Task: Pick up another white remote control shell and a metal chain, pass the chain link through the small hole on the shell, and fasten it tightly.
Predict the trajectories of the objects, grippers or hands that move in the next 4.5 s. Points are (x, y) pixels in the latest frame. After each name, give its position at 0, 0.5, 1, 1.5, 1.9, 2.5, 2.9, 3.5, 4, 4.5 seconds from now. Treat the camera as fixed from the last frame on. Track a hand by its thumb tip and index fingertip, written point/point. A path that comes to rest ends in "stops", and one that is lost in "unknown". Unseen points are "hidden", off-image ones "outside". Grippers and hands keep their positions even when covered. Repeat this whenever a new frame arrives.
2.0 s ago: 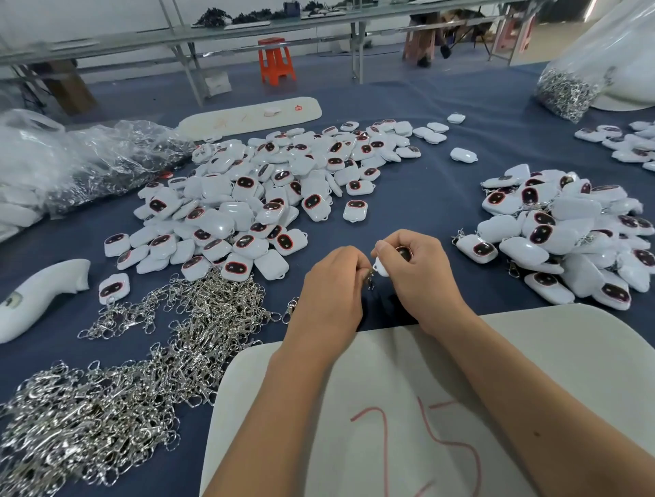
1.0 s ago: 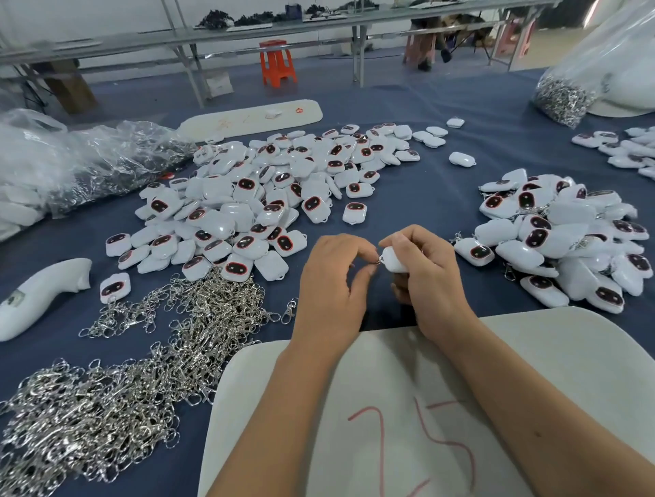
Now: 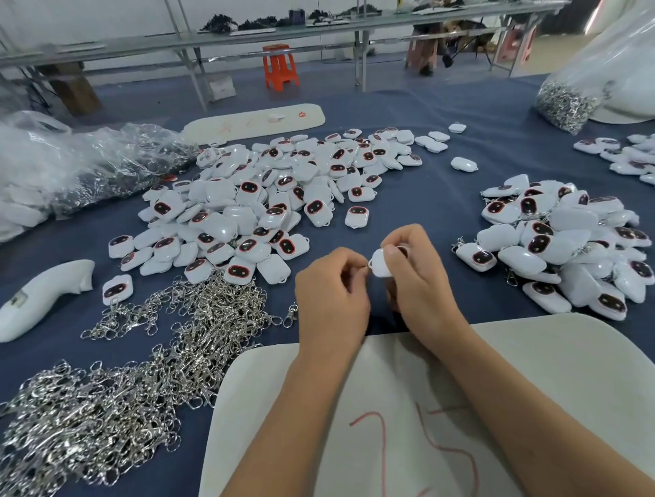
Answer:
white remote shell: (386, 262) (384, 255) (377, 256) (370, 256) (368, 259) (375, 246) (369, 259) (372, 251) stops
metal chain with clasp: (366, 268) (361, 272) (351, 255) (339, 255) (342, 258) (353, 267) (349, 261) (344, 253) (343, 263) (350, 260)
left hand: (357, 270)/(366, 268) (360, 259)/(365, 263) (346, 256)/(343, 253) (336, 254)/(340, 248) (332, 258)/(338, 248) (349, 254)/(361, 252) (328, 267)/(337, 268) (338, 254)/(345, 255) (329, 262)/(342, 247) (346, 262)/(350, 255)
right hand: (389, 250)/(386, 255) (381, 248)/(376, 249) (376, 254)/(370, 248) (365, 267)/(363, 246) (364, 267)/(362, 250) (374, 257)/(367, 233) (367, 267)/(363, 249) (375, 259)/(364, 240) stops

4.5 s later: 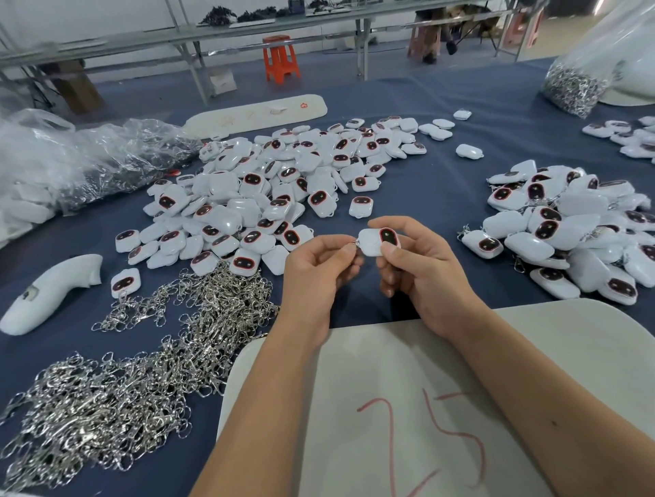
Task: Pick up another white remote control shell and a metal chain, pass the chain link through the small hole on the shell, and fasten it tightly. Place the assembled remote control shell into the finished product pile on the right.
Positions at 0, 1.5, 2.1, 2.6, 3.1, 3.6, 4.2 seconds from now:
white remote shell: (378, 242) (389, 238) (389, 243) (433, 226) (504, 223) stops
metal chain with clasp: (355, 249) (369, 256) (365, 252) (412, 242) hidden hidden hidden
white remote shell: (360, 207) (360, 207) (360, 207) (360, 207) (360, 207) (381, 230) (322, 283)
left hand: (351, 251)/(355, 244) (360, 247)/(367, 242) (350, 257)/(357, 261) (396, 234)/(404, 241) (419, 221)/(427, 227) (376, 243)/(381, 210) (272, 243)/(282, 241)
right hand: (380, 249)/(367, 230) (392, 246)/(378, 227) (387, 247)/(377, 233) (442, 224)/(440, 211) (445, 217)/(477, 193) (408, 247)/(391, 215) (294, 288)/(310, 280)

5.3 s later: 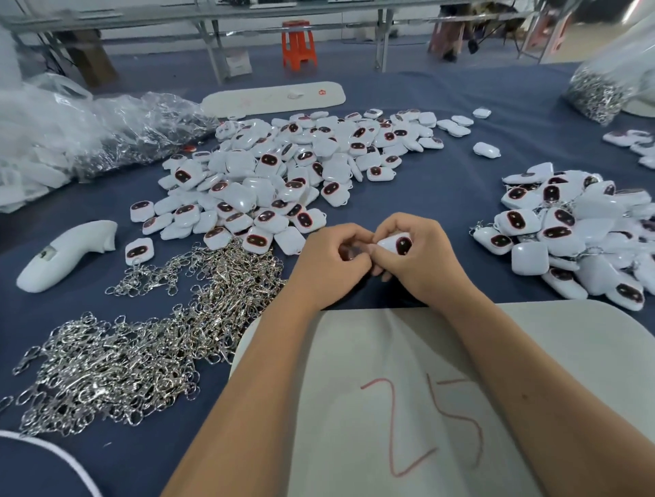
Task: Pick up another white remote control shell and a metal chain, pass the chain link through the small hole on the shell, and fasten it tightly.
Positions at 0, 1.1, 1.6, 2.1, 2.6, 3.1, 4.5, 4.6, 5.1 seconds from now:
white remote shell: (395, 245) (407, 242) (403, 243) (402, 244) (409, 240) (407, 243) (412, 239) stops
metal chain with clasp: (354, 250) (369, 233) (373, 232) (370, 233) (377, 238) (374, 238) (378, 238) stops
left hand: (365, 256)/(379, 248) (363, 241)/(360, 241) (368, 239)/(369, 235) (364, 238)/(367, 237) (368, 239)/(373, 241) (367, 234)/(371, 237) (364, 228)/(374, 236) (370, 232)/(380, 239) (367, 231)/(375, 233)
right hand: (368, 248)/(377, 248) (378, 236)/(375, 240) (386, 234)/(381, 236) (382, 233)/(374, 234) (383, 231)/(379, 234) (381, 233)/(376, 237) (387, 231)/(382, 234) stops

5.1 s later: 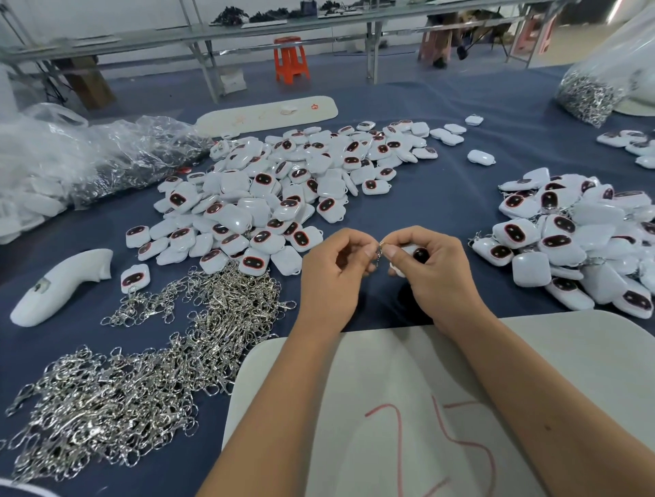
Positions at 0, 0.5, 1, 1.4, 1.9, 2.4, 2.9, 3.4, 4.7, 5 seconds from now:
white remote shell: (410, 256) (409, 258) (408, 258) (408, 252) (412, 259) (411, 259) (408, 261) (407, 263) (405, 247) (394, 253)
metal chain with clasp: (378, 253) (375, 257) (376, 257) (378, 268) (389, 273) (389, 273) (389, 274) (388, 276) (388, 261) (374, 254)
left hand: (365, 249)/(372, 251) (363, 251)/(371, 258) (360, 250)/(370, 260) (367, 256)/(373, 266) (373, 269)/(379, 278) (372, 269)/(380, 277) (372, 270)/(380, 280) (370, 269)/(379, 281) (376, 252)/(381, 258) (364, 246)/(369, 250)
right hand: (385, 249)/(381, 250) (382, 253)/(378, 257) (383, 253)/(377, 256) (402, 231)/(414, 224) (404, 238)/(407, 223) (405, 238)/(405, 225) (405, 241)/(404, 229) (403, 244)/(403, 232) (400, 239)/(399, 228) (389, 240)/(389, 246)

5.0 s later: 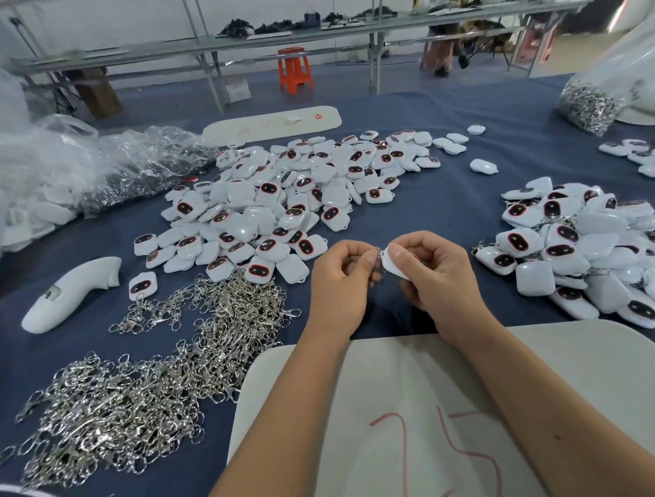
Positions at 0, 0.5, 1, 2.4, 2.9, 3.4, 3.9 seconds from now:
white remote shell: (398, 262) (408, 265) (418, 256) (414, 254) (405, 250) (407, 247) (509, 221)
metal chain with clasp: (378, 262) (382, 273) (395, 277) hidden (381, 258) (385, 263) (465, 218)
left hand: (368, 255)/(373, 259) (369, 265)/(376, 270) (383, 267)/(389, 271) (374, 266)/(381, 272) (369, 254)/(376, 259) (373, 259)/(378, 263) (445, 225)/(448, 222)
right hand: (393, 249)/(393, 255) (396, 250)/(398, 261) (408, 245)/(405, 253) (402, 244)/(399, 253) (400, 241)/(400, 244) (408, 239)/(403, 235) (487, 221)/(529, 209)

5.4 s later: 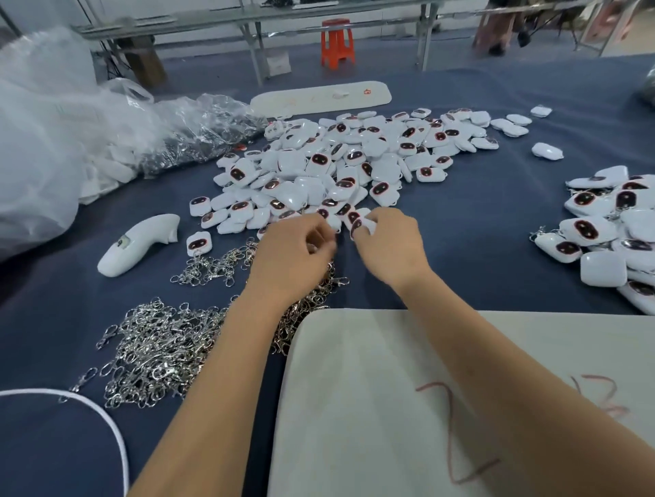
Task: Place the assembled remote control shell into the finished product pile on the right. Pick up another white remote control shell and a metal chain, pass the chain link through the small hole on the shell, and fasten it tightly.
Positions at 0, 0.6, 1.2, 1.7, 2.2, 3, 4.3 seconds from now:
white remote shell: (363, 227) (370, 241) (460, 250) (463, 251) stops
metal chain with clasp: hidden hidden (417, 239) (419, 238) (431, 239) (430, 245) (432, 244)
left hand: (334, 245)/(334, 246) (334, 236)/(328, 239) (411, 230)/(406, 228) (411, 231)/(404, 235) (424, 245)/(428, 243) (421, 242)/(429, 244) (418, 239)/(426, 247)
right hand: (365, 225)/(364, 233) (364, 237)/(354, 236) (420, 243)/(418, 244) (425, 245)/(424, 249) (441, 240)/(432, 237) (445, 238)/(434, 238) (450, 234)/(442, 243)

